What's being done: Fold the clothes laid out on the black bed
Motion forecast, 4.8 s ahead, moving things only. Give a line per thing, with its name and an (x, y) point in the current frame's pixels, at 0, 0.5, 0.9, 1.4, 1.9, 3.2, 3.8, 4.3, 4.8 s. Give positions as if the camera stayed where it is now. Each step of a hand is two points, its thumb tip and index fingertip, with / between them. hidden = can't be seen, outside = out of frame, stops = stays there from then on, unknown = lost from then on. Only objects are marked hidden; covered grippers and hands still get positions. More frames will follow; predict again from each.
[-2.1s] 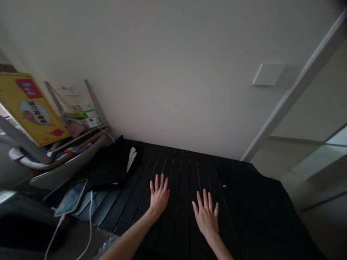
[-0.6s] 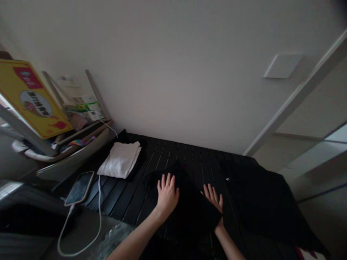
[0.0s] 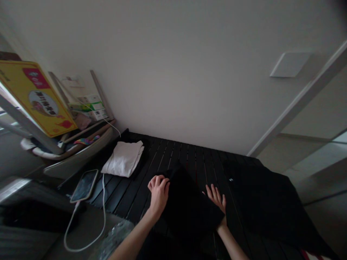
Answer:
black T-shirt with small white logo: (189, 201) (190, 199) (188, 208) (186, 204) (188, 204) (193, 205) (189, 201) stops
left hand: (168, 184)/(171, 182) (196, 225)/(205, 220) (171, 190)/(172, 179) (162, 217)/(164, 220) (184, 210)/(181, 192) (197, 201)/(194, 189) (160, 170)/(162, 170) (167, 167)/(168, 162) (172, 174)/(174, 170)

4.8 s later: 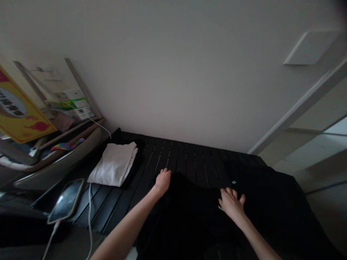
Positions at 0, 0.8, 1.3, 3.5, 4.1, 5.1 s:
black T-shirt with small white logo: (187, 213) (186, 182) (182, 186) (188, 186) (186, 203) (181, 206)
left hand: (169, 181)/(172, 176) (175, 150)/(174, 138) (163, 167)/(161, 157) unknown
right hand: (223, 198)/(221, 192) (199, 151)/(206, 141) (198, 177)/(200, 166) (212, 177)/(211, 169) (209, 252)/(200, 253) (209, 203)/(210, 189)

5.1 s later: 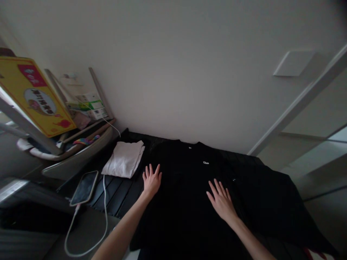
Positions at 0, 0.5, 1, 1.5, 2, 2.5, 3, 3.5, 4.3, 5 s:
black T-shirt with small white logo: (184, 195) (186, 196) (188, 186) (189, 185) (190, 184) (192, 181) (207, 186) (203, 189) (207, 199) (206, 192)
left hand: (160, 174)/(158, 165) (158, 165)/(155, 158) (154, 156)/(152, 151) (157, 153)/(156, 153) (156, 150)/(156, 149) (168, 137)/(166, 138) (196, 145)/(194, 143) (175, 193)/(177, 186) (174, 249)/(181, 243) (186, 207)/(188, 190)
right hand: (209, 194)/(210, 182) (212, 188)/(218, 180) (229, 170)/(226, 163) (231, 164)/(231, 163) (185, 187)/(184, 174) (181, 189)/(182, 175) (191, 182)/(198, 171) (187, 182)/(191, 173) (197, 172)/(201, 166) (226, 167)/(230, 165)

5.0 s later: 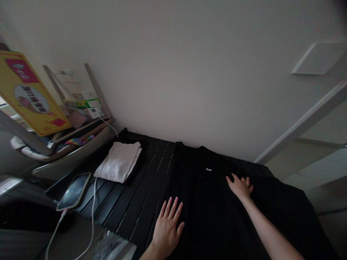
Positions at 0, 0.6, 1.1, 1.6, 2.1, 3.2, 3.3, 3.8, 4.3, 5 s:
black T-shirt with small white logo: (205, 206) (194, 204) (182, 205) (185, 221) (180, 240) (181, 214) (182, 211) (183, 209) (183, 204) (183, 192)
left hand: (181, 223)/(184, 203) (174, 228)/(177, 207) (173, 229)/(176, 207) (174, 231)/(175, 210) (157, 245)/(168, 237) (157, 223)/(159, 205) (157, 222)/(160, 202) (160, 202)/(161, 197) (156, 188)/(156, 181) (171, 180)/(172, 173)
right hand: (229, 177)/(234, 174) (212, 167)/(214, 156) (183, 183)/(184, 167) (218, 249)/(211, 232) outside unknown

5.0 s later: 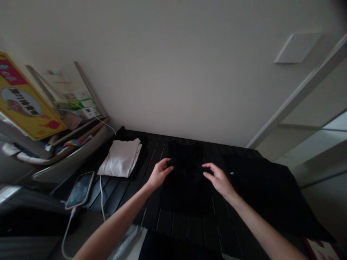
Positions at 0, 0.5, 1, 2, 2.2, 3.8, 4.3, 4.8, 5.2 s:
black T-shirt with small white logo: (186, 177) (185, 170) (182, 173) (235, 184) (254, 185) (260, 187) stops
white T-shirt: (120, 158) (120, 158) (120, 158) (120, 158) (120, 158) (151, 165) (182, 197) (183, 192) (174, 190)
left hand: (174, 168)/(174, 162) (178, 155)/(176, 148) (171, 160)/(167, 154) (237, 179)/(233, 159) (255, 186)/(237, 158) (137, 152)/(140, 152) (167, 176)/(166, 171) (174, 195)/(177, 185) (134, 190)/(138, 183)
right hand: (204, 171)/(202, 166) (189, 158)/(193, 151) (200, 163)/(204, 161) (268, 172)/(260, 166) (290, 169)/(299, 161) (199, 196)/(205, 183) (199, 197)/(203, 186) (206, 196)/(205, 193) (207, 195)/(208, 192)

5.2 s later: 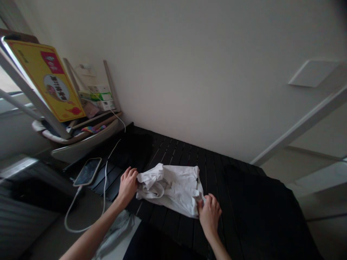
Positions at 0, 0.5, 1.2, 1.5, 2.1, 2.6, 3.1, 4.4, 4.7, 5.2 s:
white T-shirt: (171, 188) (168, 188) (175, 195) (177, 194) (179, 192) (181, 184) (184, 185) (183, 178) (182, 181) (180, 185)
left hand: (135, 180)/(139, 174) (144, 173)/(150, 169) (165, 177)/(167, 177) (148, 171)/(149, 160) (168, 162)/(169, 156) (164, 152)/(160, 147) (174, 166)/(175, 157) (177, 152)/(173, 145) (175, 152)/(173, 148) (163, 182)/(166, 171)
right hand: (203, 200)/(204, 198) (210, 190)/(211, 187) (223, 199)/(223, 197) (221, 185)/(223, 181) (201, 195)/(205, 183) (212, 178)/(209, 175) (205, 162)/(205, 163) (202, 161)/(206, 155) (201, 164)/(203, 160) (198, 201)/(198, 202)

